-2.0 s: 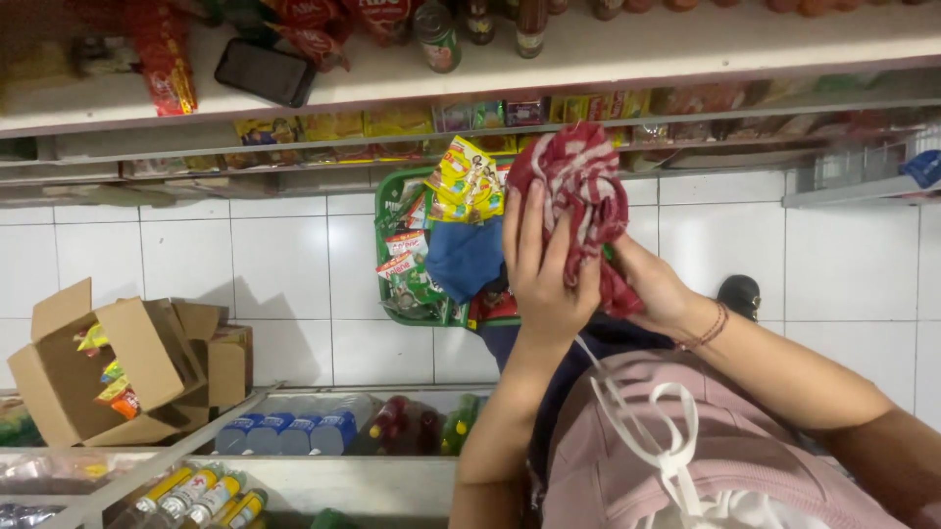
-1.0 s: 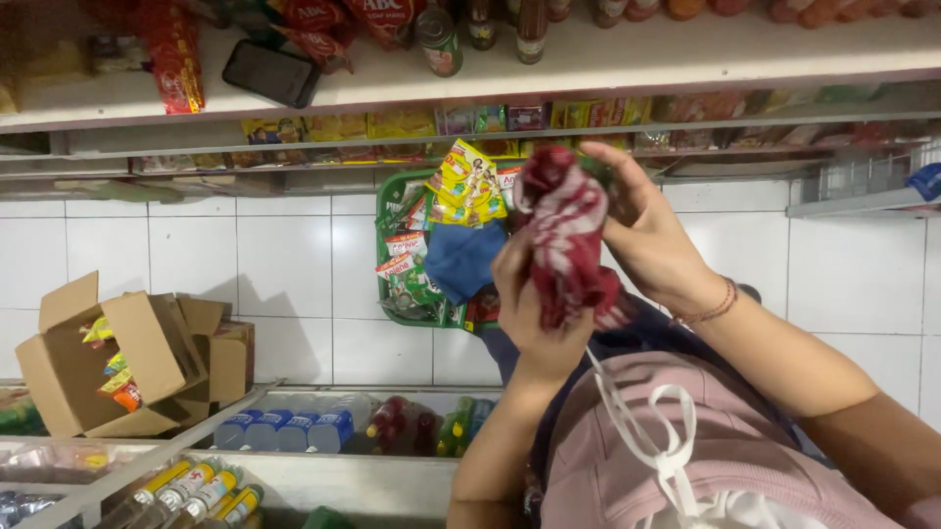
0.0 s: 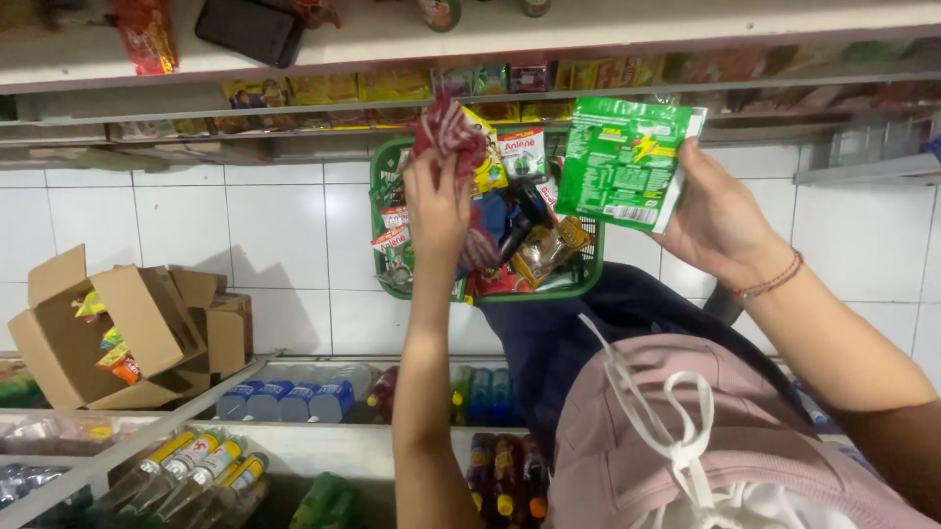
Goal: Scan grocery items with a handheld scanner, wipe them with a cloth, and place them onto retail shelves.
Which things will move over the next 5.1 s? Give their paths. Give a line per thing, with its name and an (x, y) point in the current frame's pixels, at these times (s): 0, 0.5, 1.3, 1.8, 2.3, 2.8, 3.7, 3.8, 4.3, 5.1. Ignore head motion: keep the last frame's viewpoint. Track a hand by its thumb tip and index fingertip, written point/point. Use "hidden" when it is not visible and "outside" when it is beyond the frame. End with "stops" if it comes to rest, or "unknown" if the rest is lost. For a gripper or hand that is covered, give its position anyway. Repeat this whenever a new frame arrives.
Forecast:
red checkered cloth: (453, 154) (458, 203) stops
blue cloth: (493, 215) (501, 217) (487, 243) stops
black handheld barcode scanner: (526, 210) (526, 210) (509, 210) (670, 310) (538, 204) (529, 176) (460, 155) stops
green Milo sachet: (629, 163) (702, 162) (729, 151) (706, 147) (764, 125) (678, 163) (367, 186) (367, 185) (349, 144) outside
left hand: (471, 182)/(454, 157) (547, 236)/(522, 204) (519, 239)/(513, 231) (682, 350)/(663, 303) (558, 236)/(529, 208) (555, 211)/(536, 183) outside outside outside outside
right hand: (687, 137)/(635, 137) (725, 176)/(707, 151) (754, 165)/(732, 140) (733, 163)/(713, 135) (835, 125)/(750, 96) (752, 128)/(643, 115) (378, 156)/(374, 156) (379, 151)/(372, 154) (350, 146)/(350, 121) outside

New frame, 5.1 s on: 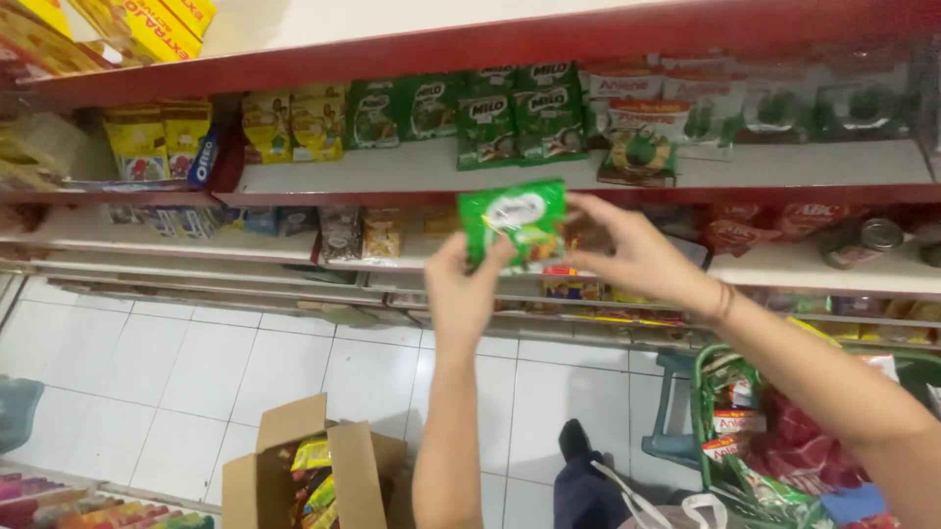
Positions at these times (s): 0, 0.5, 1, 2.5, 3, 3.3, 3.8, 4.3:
red checkered cloth: (806, 441) (806, 441) (806, 441) (806, 441) (806, 441) (806, 441) (806, 441) (836, 475)
green Milo sachet: (513, 226) (447, 137) (402, 126) (421, 146) (433, 151) (438, 150) hidden hidden
left hand: (509, 242)/(506, 236) (441, 151)/(429, 133) (385, 129)/(372, 107) (477, 165)/(474, 131) (491, 167)/(493, 141) (492, 168)/(498, 120) (592, 285)/(596, 265) outside/(837, 463)
right hand: (568, 250)/(561, 201) (540, 166)/(525, 137) (513, 164)/(502, 126) (526, 160)/(509, 123) (536, 164)/(528, 110) (547, 151)/(533, 119) (908, 334)/(902, 296) outside

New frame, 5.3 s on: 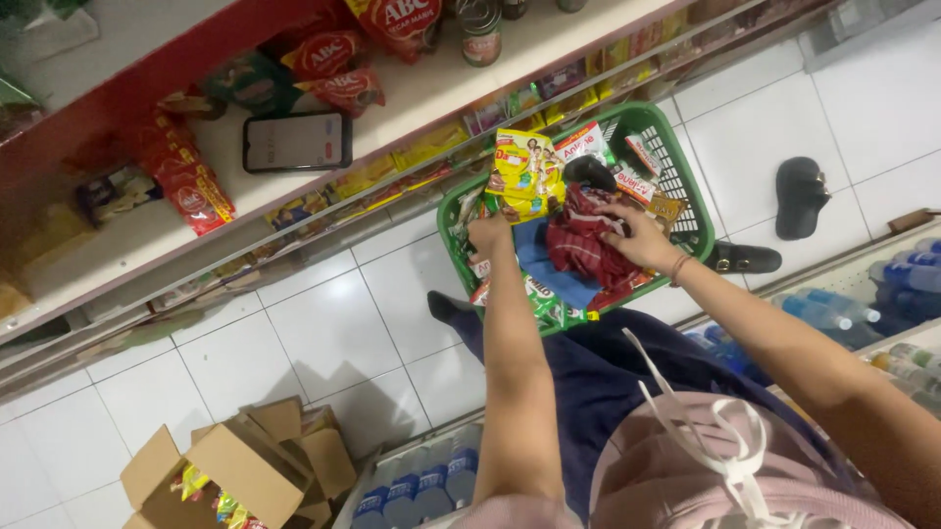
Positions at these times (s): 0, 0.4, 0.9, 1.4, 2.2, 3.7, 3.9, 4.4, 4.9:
red checkered cloth: (588, 235) (583, 236) (591, 221) (606, 223) (504, 240) (504, 199) stops
blue cloth: (547, 269) (547, 269) (547, 269) (547, 269) (547, 269) (580, 240) (609, 244) (605, 204) (605, 204)
black handheld barcode scanner: (588, 175) (588, 175) (588, 175) (588, 175) (588, 175) (557, 177) (599, 217) (667, 322) (667, 321)
green Milo sachet: hidden (480, 220) (537, 256) (673, 218) (754, 218) (789, 183) (795, 177) (770, 174) (777, 171)
left hand: (497, 207)/(490, 220) (481, 227)/(485, 231) (501, 264)/(510, 260) (592, 258)/(581, 207) (440, 239)/(439, 220) (579, 212)/(575, 201) (620, 249)/(593, 234) (676, 362)/(646, 321) (683, 358)/(668, 326)
right hand: (602, 237)/(597, 212) (598, 234)/(594, 207) (568, 240)/(561, 222) (679, 216)/(675, 201) (802, 183)/(717, 190) (847, 178)/(779, 154) (857, 172)/(783, 146) (836, 165)/(757, 140) (863, 158)/(771, 129)

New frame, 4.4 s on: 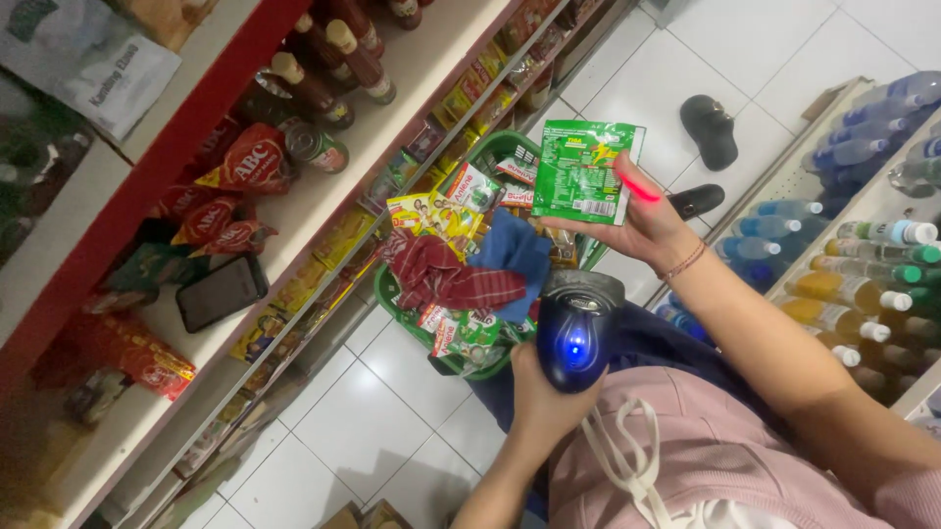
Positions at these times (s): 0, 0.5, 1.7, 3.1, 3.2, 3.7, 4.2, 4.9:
black handheld barcode scanner: (576, 331) (569, 334) (492, 209) stops
green Milo sachet: (587, 172) (588, 169) (508, 238) outside outside outside outside outside
left hand: (600, 364)/(560, 338) (593, 364)/(570, 339) (511, 247)/(500, 232) outside outside outside outside outside
right hand: (626, 146)/(565, 149) (641, 131)/(567, 138) (535, 233)/(527, 219) outside outside outside outside outside

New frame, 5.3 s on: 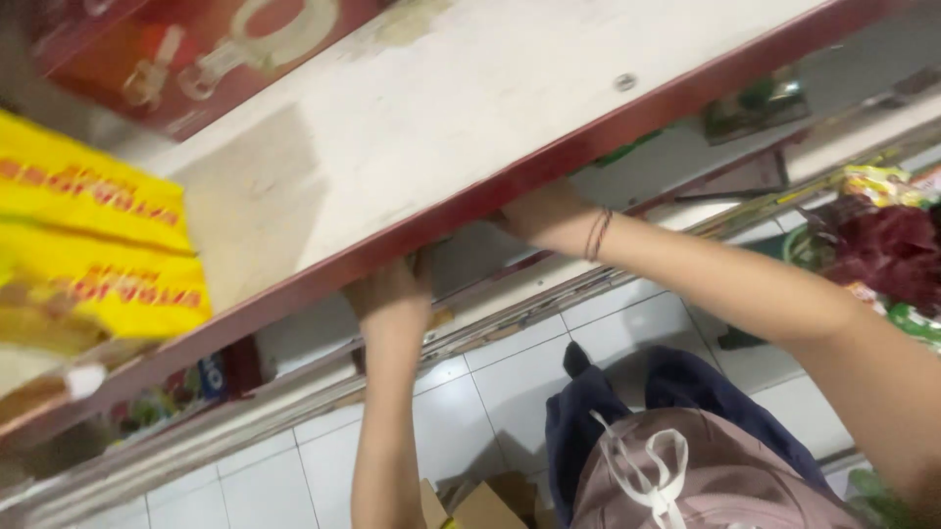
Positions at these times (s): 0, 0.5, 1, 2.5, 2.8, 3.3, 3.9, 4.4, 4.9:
black handheld barcode scanner: (913, 259) (913, 259) (913, 259) outside (933, 334) (909, 350) (931, 359) outside outside
green Milo sachet: (411, 203) (400, 169) hidden hidden hidden hidden hidden hidden hidden
left hand: (429, 250)/(402, 238) (724, 359)/(716, 334) (915, 374)/(930, 349) outside outside/(920, 342) (922, 380)/(887, 360) (927, 390)/(888, 370) outside outside
right hand: (480, 210)/(478, 191) (798, 345)/(801, 324) outside outside outside outside outside outside outside

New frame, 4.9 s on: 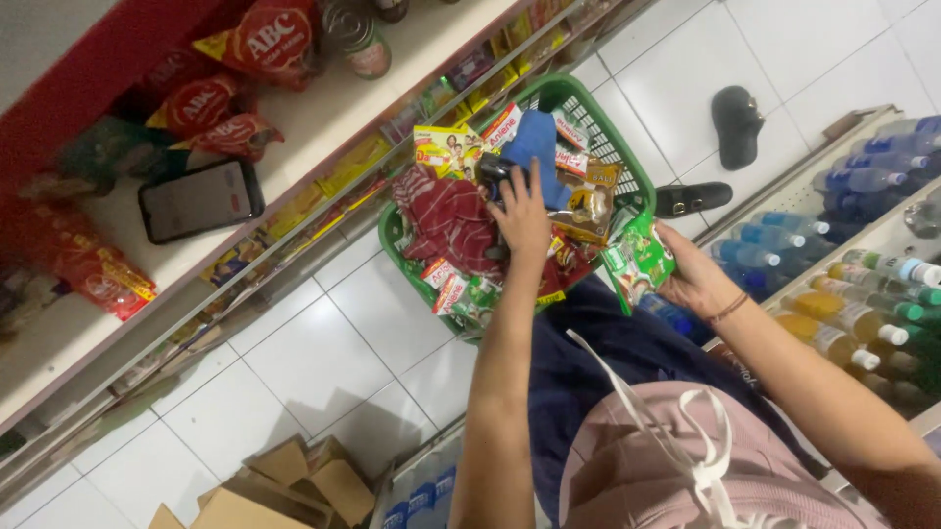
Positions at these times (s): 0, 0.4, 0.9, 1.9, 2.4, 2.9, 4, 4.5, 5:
blue cloth: (535, 151) (546, 153) (554, 184) (484, 352) (371, 400) (408, 337) (402, 290) (436, 412) (533, 309)
green Milo sachet: (638, 262) (659, 251) (641, 221) (486, 260) (487, 266) (489, 275) (503, 268) (506, 336) (537, 231)
left hand: (533, 201)/(526, 160) (547, 179)/(540, 179) (540, 185)/(535, 172) (484, 351)/(489, 314) (471, 359)/(392, 277) (441, 330)/(431, 296) (509, 340)/(466, 229) (467, 383)/(470, 375) (565, 338)/(573, 275)
right hand: (659, 224)/(632, 226) (687, 235)/(653, 228) (664, 191)/(631, 192) (552, 239)/(488, 249) (511, 260)/(450, 240) (625, 212)/(514, 162) (538, 255)/(473, 253) (657, 236)/(537, 194) (624, 234)/(574, 224)

